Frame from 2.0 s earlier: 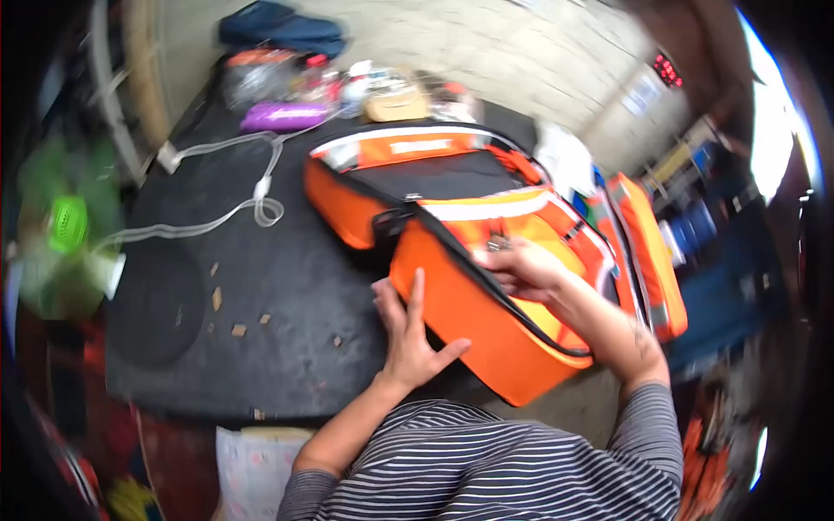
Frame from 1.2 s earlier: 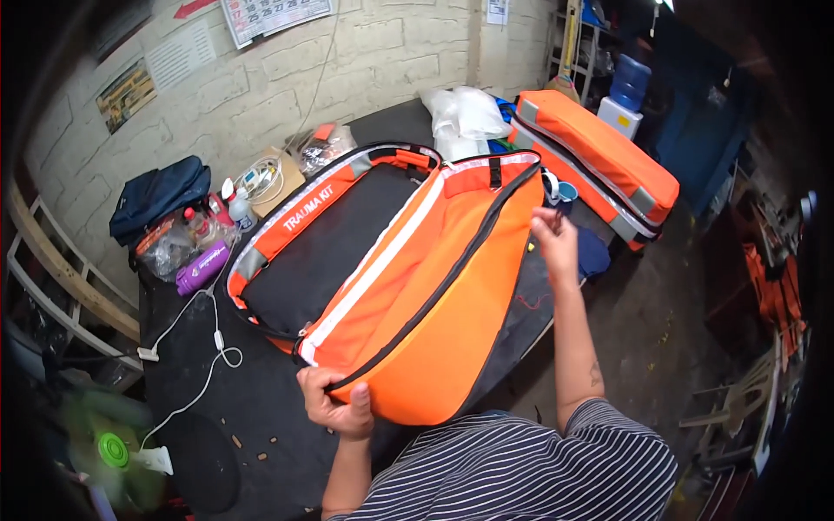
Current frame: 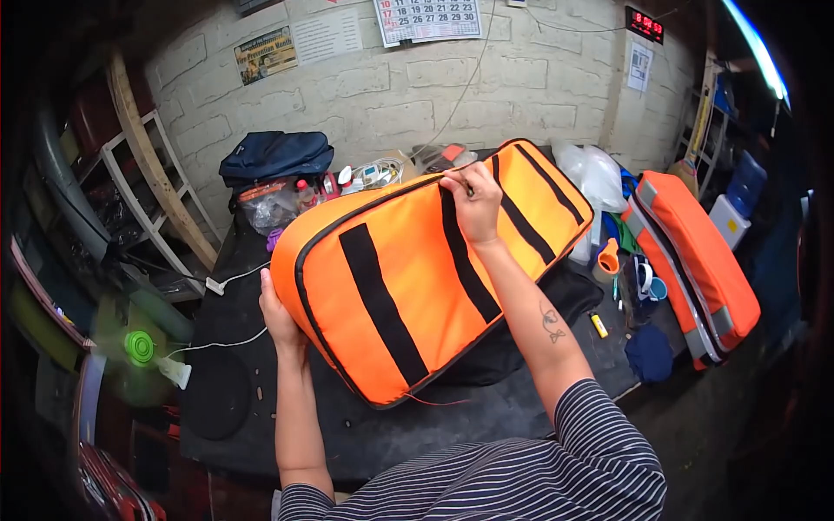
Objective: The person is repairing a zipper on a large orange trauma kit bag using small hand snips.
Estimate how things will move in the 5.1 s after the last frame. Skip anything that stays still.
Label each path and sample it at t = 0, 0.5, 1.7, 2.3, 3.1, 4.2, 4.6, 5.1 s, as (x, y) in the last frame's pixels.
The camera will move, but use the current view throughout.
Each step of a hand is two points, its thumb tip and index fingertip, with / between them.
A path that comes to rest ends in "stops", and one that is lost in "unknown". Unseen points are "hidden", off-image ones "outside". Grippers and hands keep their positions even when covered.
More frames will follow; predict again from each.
large orange trauma kit bag: (424, 267) (430, 265) (431, 272) (430, 273) (430, 273) (430, 273) (428, 269) (422, 293)
small hand snips: (468, 189) (554, 178) hidden (455, 341) (398, 320) hidden hidden (606, 415)
left hand: (260, 274)/(295, 266) (268, 255)/(302, 248) (336, 287)/(326, 271) (339, 314)/(345, 322) (338, 315)/(343, 321) (579, 430)/(596, 413) (432, 305)/(428, 301) (357, 420)/(341, 400)
right hand: (441, 180)/(449, 176) (531, 161)/(523, 174) (647, 425)/(662, 421) (455, 355)/(461, 334) (388, 315)/(385, 316) (610, 497)/(605, 503) (644, 383)/(641, 379) (622, 393)/(607, 383)

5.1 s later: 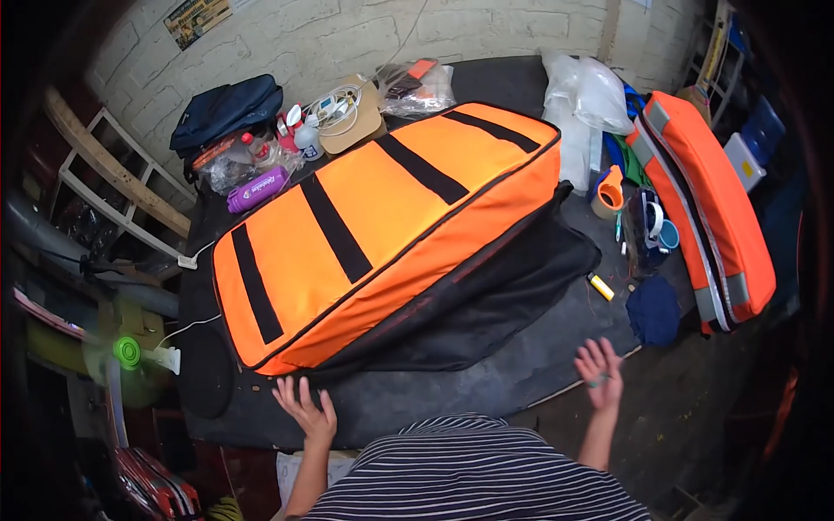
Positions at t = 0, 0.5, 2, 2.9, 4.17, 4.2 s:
small hand snips: (599, 379) hidden hidden (553, 203) (524, 192) (524, 191)
left hand: (323, 391)/(301, 375) (478, 393)/(462, 354) (499, 163)/(500, 163) (515, 186)/(518, 170) (516, 163)/(509, 165) (518, 164)/(512, 166)
right hand: (619, 356)/(603, 340) (634, 353)/(637, 348) (647, 375)/(659, 379) (545, 201)/(556, 197) (516, 192)/(524, 183) (516, 192)/(524, 184)

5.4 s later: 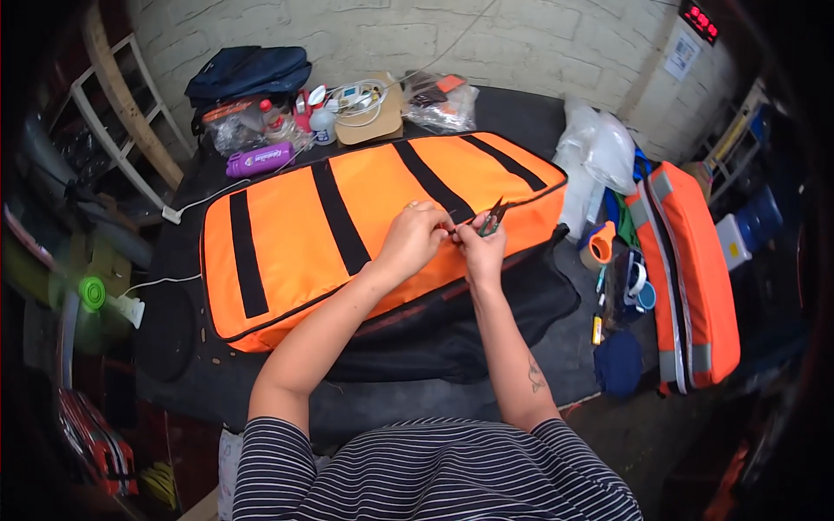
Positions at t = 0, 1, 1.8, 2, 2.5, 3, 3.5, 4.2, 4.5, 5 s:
large orange trauma kit bag: (378, 234) (392, 265) (399, 256) (406, 253) (435, 243) (413, 260) (405, 266) stops
small hand snips: (493, 219) (522, 287) (487, 280) (479, 279) (484, 285) (503, 301) (495, 310) (641, 353) (635, 329) (623, 292)
left hand: (442, 234)/(448, 228) (454, 280)/(457, 280) (448, 294)/(451, 287) (432, 278)/(436, 272) (433, 288)/(444, 282) (449, 282)/(443, 285) (461, 288)/(456, 291) (513, 432)/(557, 426) (533, 353)/(548, 332) (431, 348)/(422, 312)
right hand: (460, 223)/(475, 223) (495, 291)/(506, 286) (471, 278)/(487, 274) (468, 277)/(478, 273) (465, 286)/(481, 282) (481, 302)/(498, 289) (493, 315)/(505, 308) (633, 340)/(642, 335) (634, 344)/(619, 346) (590, 204)/(595, 203)

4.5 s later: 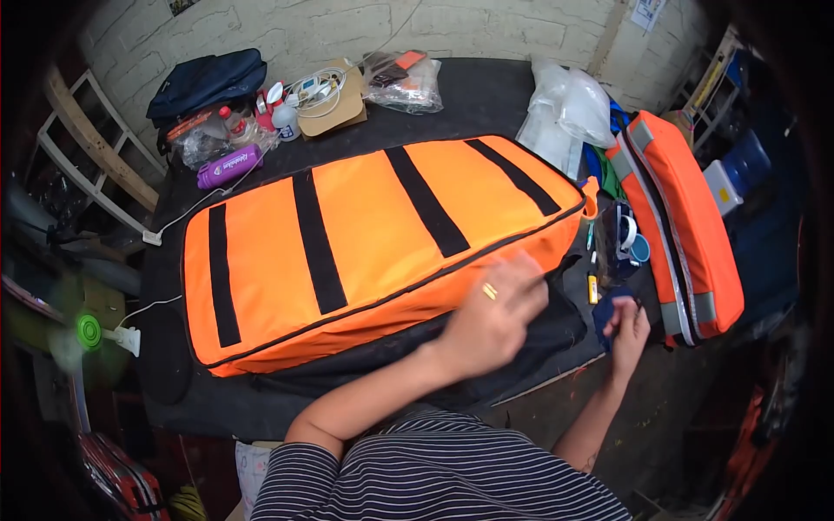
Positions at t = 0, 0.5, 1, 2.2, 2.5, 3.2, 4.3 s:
large orange trauma kit bag: (380, 247) (373, 247) (389, 259) (390, 282) (388, 283) (388, 283) (375, 283)
small hand snips: (631, 283) (613, 245) (594, 212) (542, 188) (530, 183) stops
left hand: (522, 320)/(535, 296) (412, 327)/(399, 291) (504, 167)/(495, 160) (497, 191)/(495, 192) (497, 187)/(496, 189) (498, 182)/(497, 184) (500, 179)/(496, 180)
right hand: (632, 299)/(616, 303) (566, 158)/(571, 157) (576, 222)/(575, 209) unknown

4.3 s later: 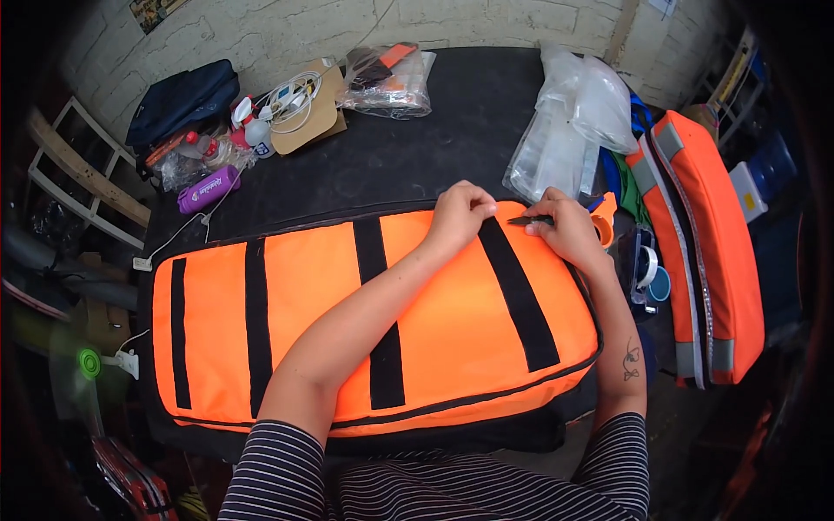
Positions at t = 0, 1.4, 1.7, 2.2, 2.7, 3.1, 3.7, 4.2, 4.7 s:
large orange trauma kit bag: (371, 319) (371, 319) (371, 319) (339, 299) (328, 309) (315, 310) (316, 317) (307, 316) (308, 315)
small hand snips: (530, 220) (540, 206) (537, 198) (346, 209) (296, 227) (284, 232) (274, 211) (250, 193) (269, 214)
left hand: (493, 210)/(489, 210) (471, 197)/(470, 200) (277, 218)/(276, 212) (276, 223)/(277, 226) (95, 226)/(105, 226) (242, 237)/(245, 234) (153, 221)/(159, 222) (246, 231)/(240, 220) (246, 217)/(247, 220)
right hand: (533, 230)/(531, 213) (542, 220)/(534, 202) (537, 213)/(528, 191) (339, 228)/(344, 205) (295, 235)/(292, 226) (285, 238)/(281, 231) (270, 212)/(265, 208) (234, 203)/(233, 207) (283, 211)/(267, 200)

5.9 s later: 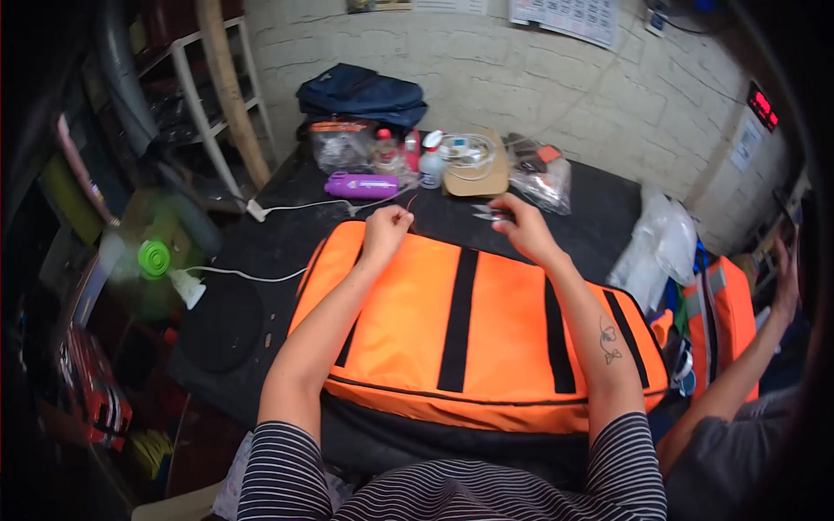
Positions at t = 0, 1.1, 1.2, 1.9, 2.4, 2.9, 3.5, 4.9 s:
large orange trauma kit bag: (469, 326) (469, 326) (469, 326) (469, 326) (469, 326) (469, 326) (466, 327) (476, 341)
small hand snips: (494, 214) (508, 300) (512, 296) (554, 270) (459, 240) (496, 358) (531, 509) (519, 410)
left hand: (411, 216)/(407, 220) (420, 224)/(419, 230) (418, 227)/(417, 234) (247, 417)/(255, 424) (335, 517)/outside (296, 416)/(294, 414) (389, 403)/(396, 382) (483, 395)/(483, 392)
right hand: (498, 225)/(493, 206) (515, 310)/(512, 290) (518, 307)/(517, 287) (537, 287)/(543, 283) (460, 243)/(457, 236) (501, 220)/(499, 231) (507, 516)/(511, 504) (510, 414)/(527, 416)

